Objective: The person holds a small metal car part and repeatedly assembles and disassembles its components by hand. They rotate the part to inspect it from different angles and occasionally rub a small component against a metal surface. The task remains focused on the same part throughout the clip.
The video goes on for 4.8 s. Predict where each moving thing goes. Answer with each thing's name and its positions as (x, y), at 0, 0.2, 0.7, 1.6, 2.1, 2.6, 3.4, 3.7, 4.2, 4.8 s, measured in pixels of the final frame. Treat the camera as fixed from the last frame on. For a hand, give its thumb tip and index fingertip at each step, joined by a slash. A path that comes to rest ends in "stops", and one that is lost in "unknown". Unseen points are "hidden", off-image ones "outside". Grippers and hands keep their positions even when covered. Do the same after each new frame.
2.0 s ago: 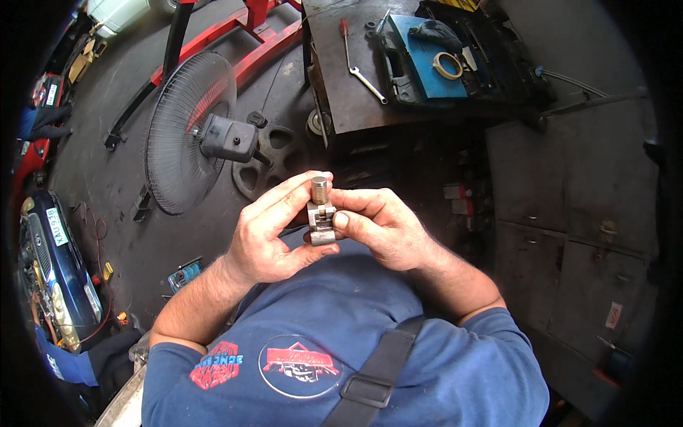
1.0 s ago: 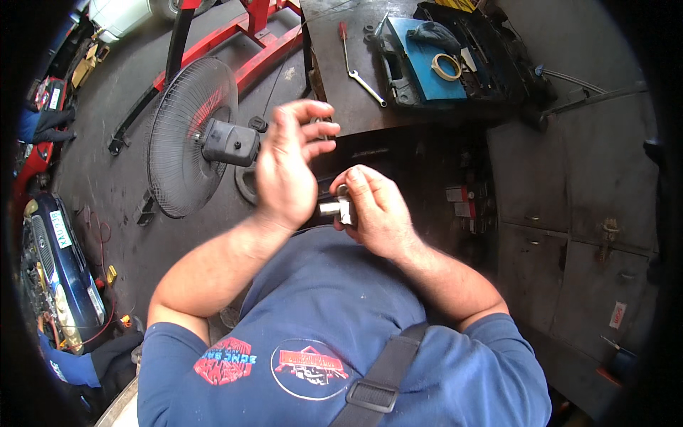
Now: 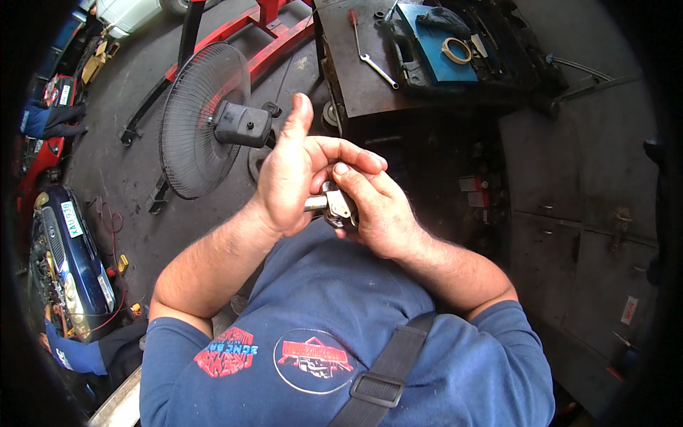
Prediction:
metal timing chain tensioner: (335, 205) (332, 217) (321, 224) (325, 221) (352, 184) (344, 184) (348, 207) (343, 201) (349, 193) (326, 168)
left hand: (291, 99)/(368, 165) (295, 111)/(357, 181) (281, 112)/(341, 182) (309, 103)/(342, 183) (336, 197)/(333, 152) (327, 200)/(326, 155) (326, 193)/(323, 182) (330, 200)/(325, 178) (328, 199)/(330, 174) (340, 201)/(344, 144)
right hand: (339, 166)/(321, 186) (340, 177)/(321, 195) (320, 181)/(305, 205) (329, 238)/(299, 203) (358, 180)/(343, 160) (344, 191)/(341, 149) (358, 199)/(325, 195) (357, 194)/(321, 182) (369, 177)/(329, 179) (336, 166)/(338, 149)

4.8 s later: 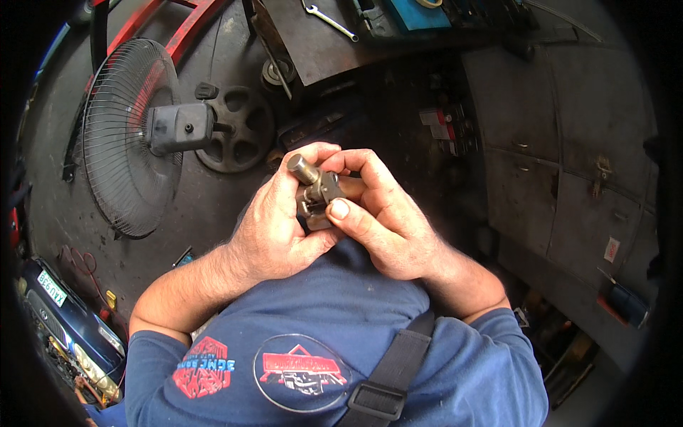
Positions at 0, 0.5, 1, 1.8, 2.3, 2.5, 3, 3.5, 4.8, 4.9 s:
metal timing chain tensioner: (318, 195) (321, 218) (331, 242) (326, 236) (352, 192) (357, 226) (355, 265) (361, 268) (356, 284) (354, 288)
left hand: (344, 229)/(329, 152) (332, 252)/(327, 202) (337, 265)/(341, 202) (329, 273)/(354, 232) (389, 224)/(351, 152) (234, 152)/(347, 158) (288, 173)/(373, 255) (277, 172)/(369, 254) (315, 224)/(349, 272) (316, 219)/(349, 270)
right hand: (338, 202)/(326, 166) (343, 234)/(339, 204) (354, 259)/(351, 201) (359, 238)/(344, 182) (383, 175)/(336, 167) (365, 208)/(348, 229) (362, 259)/(347, 276) (360, 294)/(339, 266) (350, 311)/(342, 279) (351, 310)/(339, 276)

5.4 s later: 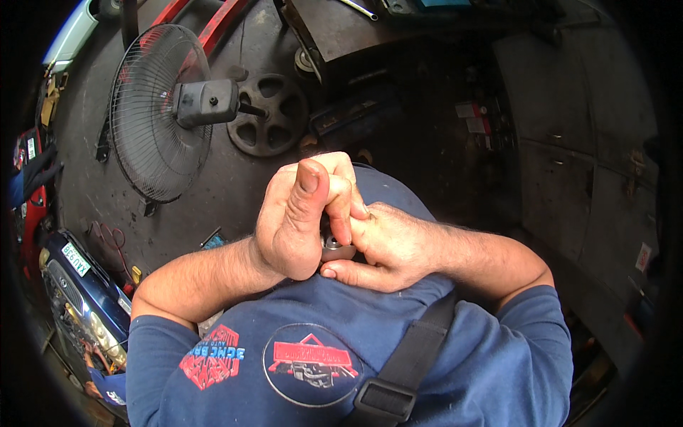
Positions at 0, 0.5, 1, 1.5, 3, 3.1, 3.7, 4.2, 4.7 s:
metal timing chain tensioner: (335, 247) (325, 231) (322, 237) (328, 232) (342, 237) (341, 237) (339, 224) (337, 215) (342, 204)
left hand: (292, 160)/(329, 239) (219, 174)/(325, 226) (224, 177)/(322, 229) (236, 171)/(324, 224) (238, 155)/(340, 226) (247, 154)/(339, 225) (258, 130)/(331, 207) (241, 114)/(337, 198) (269, 82)/(349, 175)
right hand: (331, 276)/(326, 245) (325, 265)/(324, 238) (327, 269)/(323, 238) (327, 263)/(323, 230) (341, 269)/(330, 230) (341, 269)/(331, 229) (332, 255)/(326, 219) (333, 248)/(324, 215) (338, 238)/(315, 206)

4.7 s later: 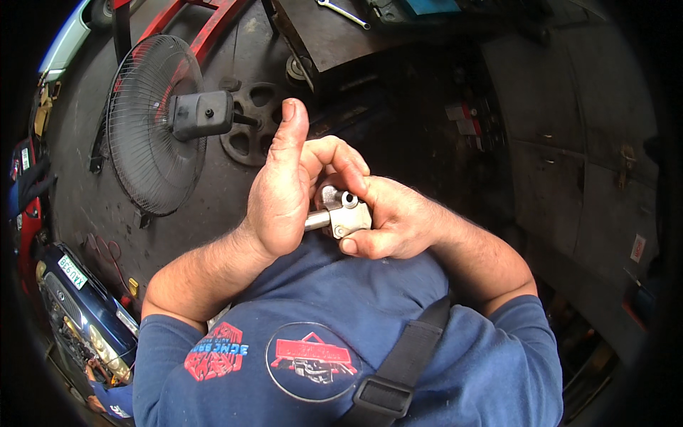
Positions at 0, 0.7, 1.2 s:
metal timing chain tensioner: (345, 217) (348, 228) (329, 180)
left hand: (271, 100)/(351, 188) (303, 111)/(360, 210) (275, 103)/(353, 156)
right hand: (342, 249)/(318, 218) (371, 243)/(321, 223) (339, 148)/(328, 185)

